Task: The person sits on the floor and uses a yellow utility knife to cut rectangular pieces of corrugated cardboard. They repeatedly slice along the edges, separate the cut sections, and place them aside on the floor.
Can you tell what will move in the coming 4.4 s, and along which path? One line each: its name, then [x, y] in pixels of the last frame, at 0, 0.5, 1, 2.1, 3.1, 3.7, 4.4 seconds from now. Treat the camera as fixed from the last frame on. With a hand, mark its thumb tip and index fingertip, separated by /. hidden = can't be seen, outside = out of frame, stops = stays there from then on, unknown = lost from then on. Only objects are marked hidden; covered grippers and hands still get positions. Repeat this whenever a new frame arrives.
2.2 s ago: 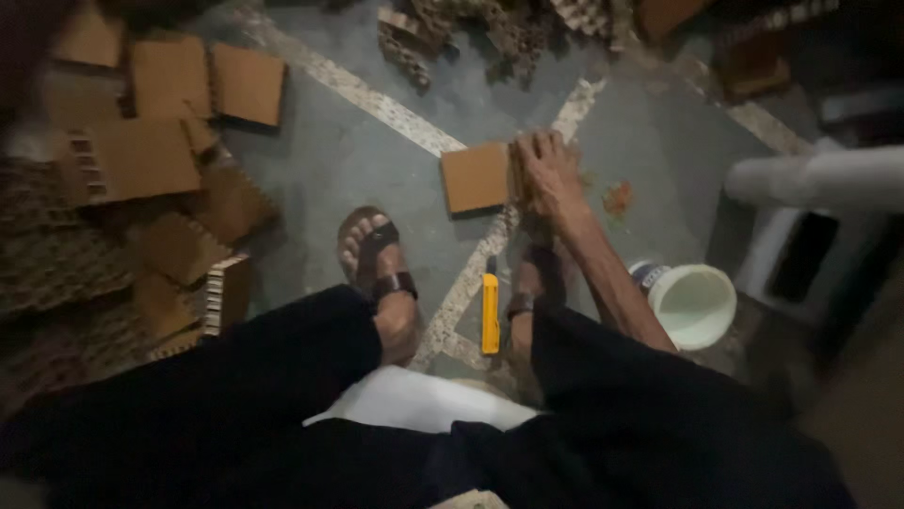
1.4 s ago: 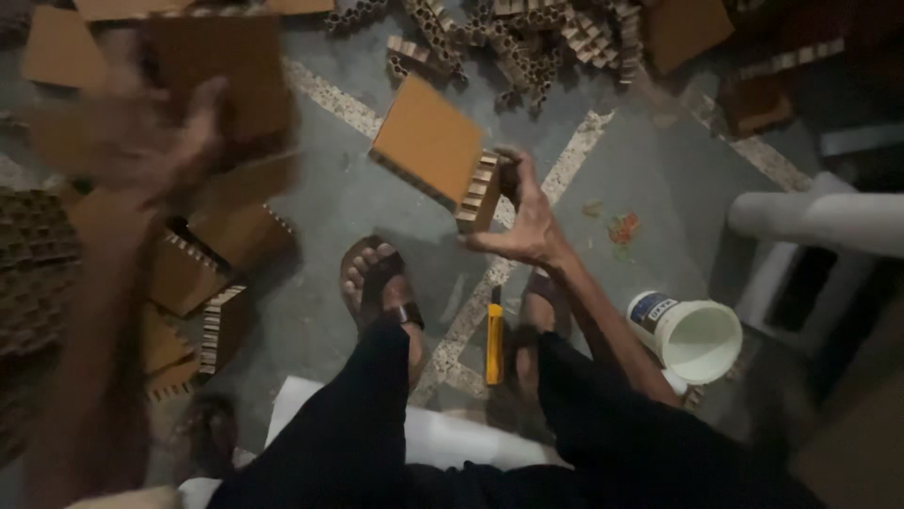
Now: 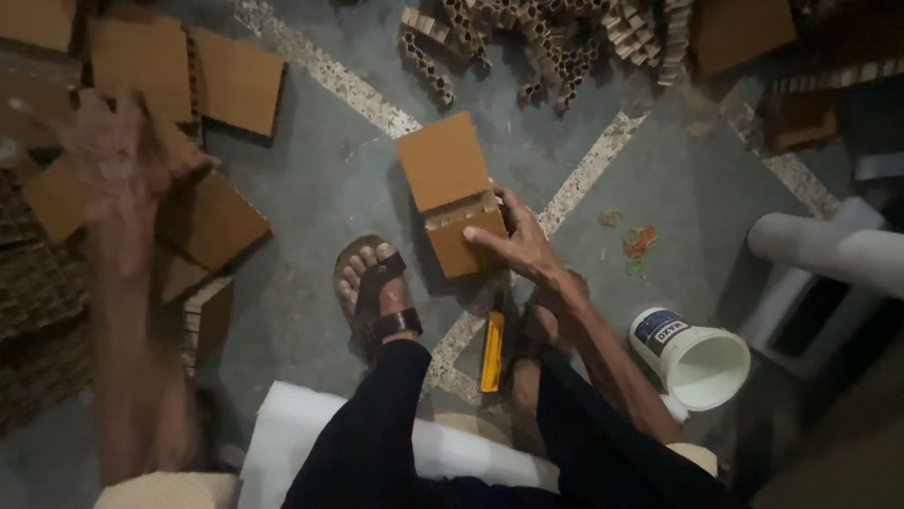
folded honeycomb cardboard piece: [473, 233] [468, 276] [443, 229] [442, 240] [480, 293] [443, 233] [484, 257]
folded honeycomb cardboard piece: [452, 191] [449, 204] [447, 216] [443, 221] hidden [441, 211] [473, 241]
folded honeycomb cardboard piece: [191, 191] [404, 236] [454, 172] [446, 180] hidden [437, 170] [461, 219]
folded honeycomb cardboard piece: [141, 73] [141, 73] [157, 104] [446, 162] [481, 194] [432, 155] [438, 204]
folded honeycomb cardboard piece: [236, 82] [236, 82] [236, 82] [238, 79] [436, 137] [463, 143] [470, 185]
folded honeycomb cardboard piece: [106, 229] [106, 229] [106, 229] [106, 229] [106, 229] [161, 230] [275, 150]
left hand: [210, 163]/[124, 84] [418, 167]/[399, 124] [207, 95]/[83, 59] [232, 74]/[128, 48] [389, 155]/[381, 110] [211, 239]/[129, 251] [268, 197]/[256, 156]
right hand: [470, 236]/[486, 186] [461, 300]/[454, 237] [479, 255]/[473, 172] [486, 232]/[493, 158] [507, 260]/[496, 228] [485, 238]/[491, 137] [509, 233]/[499, 169]

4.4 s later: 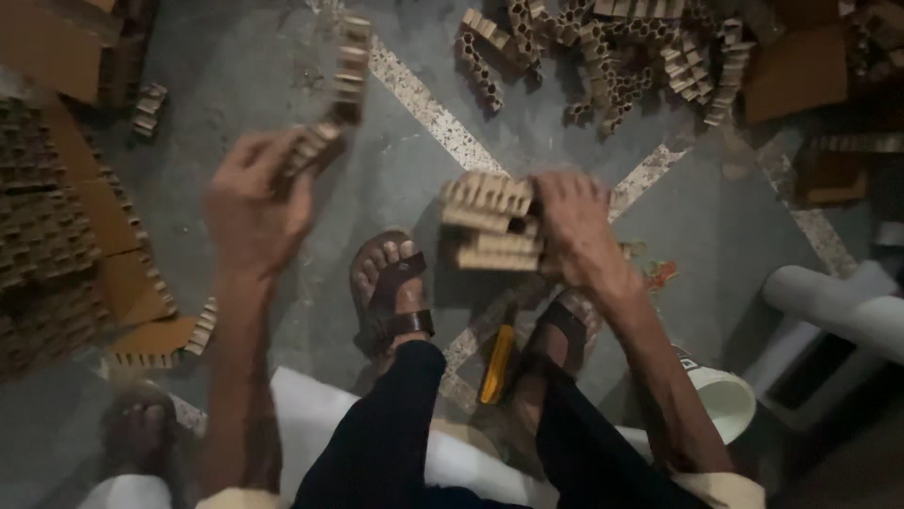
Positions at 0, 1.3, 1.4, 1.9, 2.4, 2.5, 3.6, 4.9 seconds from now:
folded honeycomb cardboard piece: [500, 260] [398, 135] [338, 114] [689, 254] stops
folded honeycomb cardboard piece: [503, 243] hidden hidden [64, 371] stops
folded honeycomb cardboard piece: [325, 120] hidden hidden outside stops
left hand: [303, 168]/[300, 123] [369, 165]/[323, 62] [326, 167]/[256, 51] [117, 297]/[18, 275] outside outside outside outside
right hand: [529, 240]/[530, 175] [514, 220]/[536, 141] [537, 213]/[560, 143] [635, 211]/[597, 155] [563, 317]/[537, 238] [556, 333]/[536, 249] outside outside

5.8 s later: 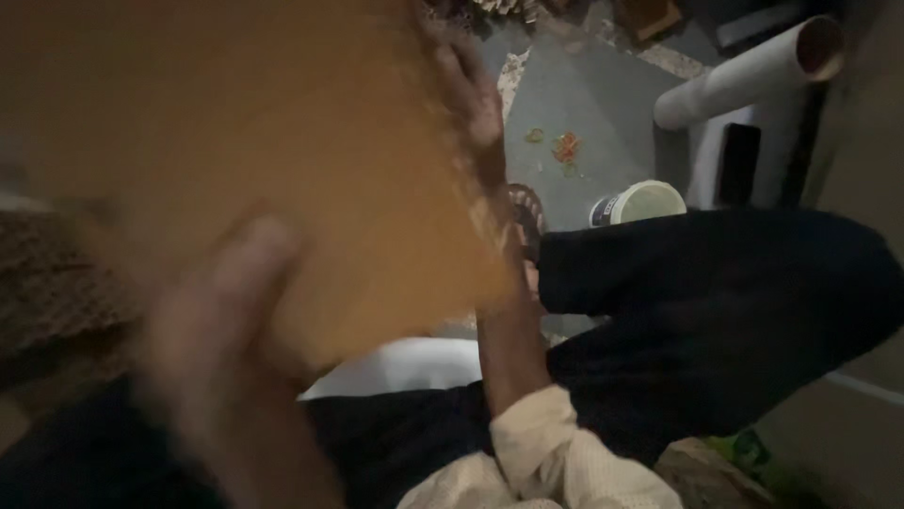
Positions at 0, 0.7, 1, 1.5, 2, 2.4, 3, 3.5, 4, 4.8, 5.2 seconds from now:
yellow utility knife: [456, 298] [456, 298] [456, 298] [456, 298] [456, 298] [456, 298] [456, 298] [477, 270] [490, 163] [465, 140] [495, 245]
stack of honeycomb cardboard sheets: [297, 170] [458, 147] [449, 148] [420, 179] [417, 154] [425, 155] [454, 127] stops
rectangular honeycomb cardboard sheet: [268, 170] [463, 135] [453, 138] [424, 171] [423, 149] [436, 152] [457, 123] stops
left hand: [305, 225]/[241, 117] [461, 133]/[456, 100] [366, 119]/[367, 118] [379, 249]/[401, 258] [348, 203]/[364, 217] [343, 176]/[356, 193] [297, 121]/[296, 114] [459, 194]/[437, 87] [442, 195]/[433, 103] [435, 173]/[434, 99] [444, 196]/[432, 86]
right hand: [442, 180]/[426, 132] [477, 185]/[471, 182] [509, 150]/[498, 154] [474, 120]/[464, 134] [487, 144]/[477, 135] [504, 172]/[498, 161] [492, 215]/[497, 217] [472, 272]/[487, 262] [490, 181]/[509, 136] [470, 160]/[469, 121] [493, 235]/[500, 192]

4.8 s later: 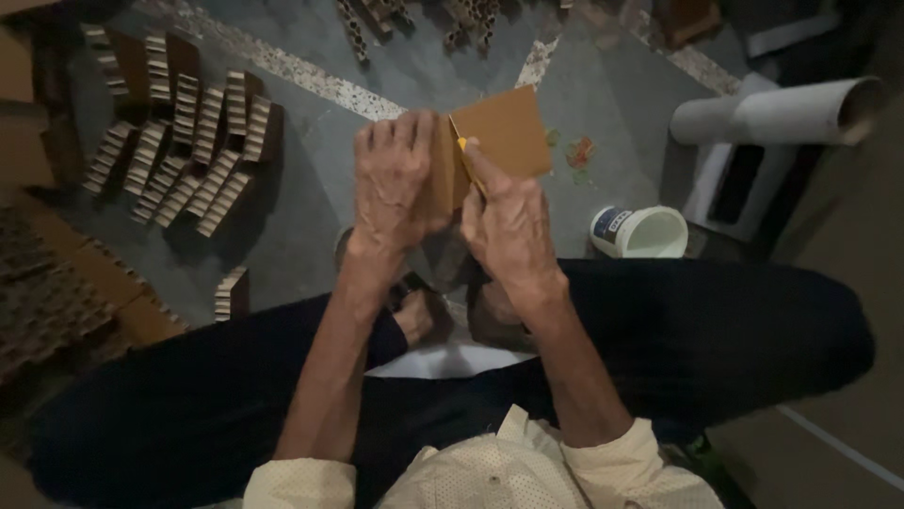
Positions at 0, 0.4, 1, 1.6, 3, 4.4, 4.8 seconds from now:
yellow utility knife: [469, 158] hidden [439, 235] [397, 144] [532, 418] hidden [673, 245]
rectangular honeycomb cardboard sheet: [463, 148] [463, 148] [463, 148] [463, 148] [463, 148] [491, 284] [478, 312]
left hand: [437, 198]/[427, 117] [451, 221]/[423, 104] [447, 200]/[437, 139] [453, 199]/[438, 136] [447, 204]/[443, 143] [511, 302]/[505, 277] [464, 334]/[463, 278]
right hand: [478, 194]/[474, 146] [513, 292]/[518, 244] [471, 190]/[472, 138] [473, 191]/[473, 138] [488, 261]/[498, 225] [516, 276]/[524, 242] [698, 193]/[725, 170]

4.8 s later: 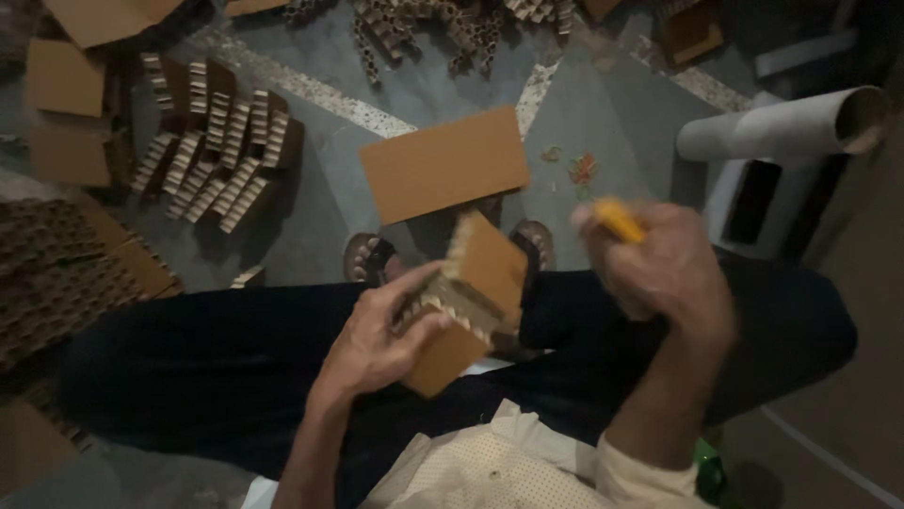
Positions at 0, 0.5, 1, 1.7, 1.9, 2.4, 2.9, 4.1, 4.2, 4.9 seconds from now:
yellow utility knife: [616, 221] [551, 166] [459, 162] [450, 154] [453, 155] [452, 152] [467, 211] [467, 174] [468, 173] [463, 146]
rectangular honeycomb cardboard sheet: [463, 304] [211, 168] [156, 122] stops
left hand: [447, 321]/[450, 270] [198, 214]/[131, 165] [434, 220]/[407, 120] [428, 207]/[409, 118] [429, 209]/[409, 119] [426, 203]/[413, 120] [431, 209]/[412, 117] [449, 201]/[441, 134] [450, 199]/[440, 132] [441, 196]/[442, 129]
right hand: [686, 202]/[710, 180] [528, 169]/[533, 162] [461, 179]/[467, 139] [455, 172]/[456, 132] [451, 169]/[452, 130] [458, 171]/[456, 129] [467, 234]/[466, 194] [465, 193]/[471, 142] [465, 192]/[471, 141] [466, 172]/[467, 127]

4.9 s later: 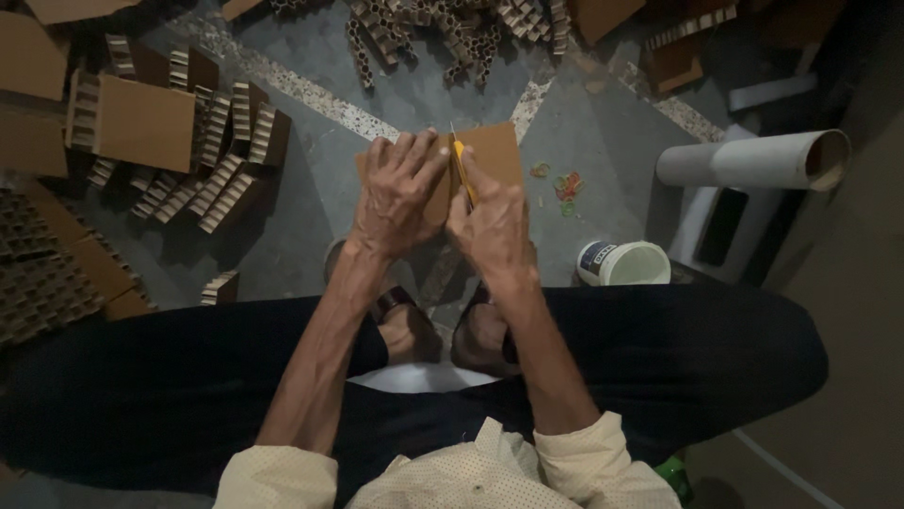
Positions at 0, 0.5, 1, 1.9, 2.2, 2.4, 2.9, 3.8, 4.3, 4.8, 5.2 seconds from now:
yellow utility knife: [463, 170] [476, 220] [478, 254] [490, 284] [475, 191] [475, 186] [468, 175] [569, 281] [521, 279] [524, 271] [574, 253]
rectangular honeycomb cardboard sheet: [442, 175] [442, 175] [442, 175] [442, 175] [442, 175] [442, 175] [442, 175] [485, 271] [472, 287] [467, 295] [411, 295]
left hand: [437, 216]/[442, 150] [447, 219]/[435, 156] [447, 222]/[434, 158] [441, 226]/[437, 158] [444, 226]/[439, 163] [443, 224]/[439, 163] [441, 225]/[439, 162] [484, 295]/[462, 247] [483, 286]/[475, 270] [470, 314]/[474, 285] [399, 310]/[382, 251]
right hand: [466, 195]/[468, 150] [476, 243]/[477, 194] [477, 269]/[483, 225] [490, 287]/[498, 242] [480, 212]/[484, 163] [476, 202]/[479, 154] [474, 203]/[473, 158] [552, 243]/[530, 252] [496, 287]/[510, 239] [523, 253]/[531, 234] [580, 261]/[582, 267]

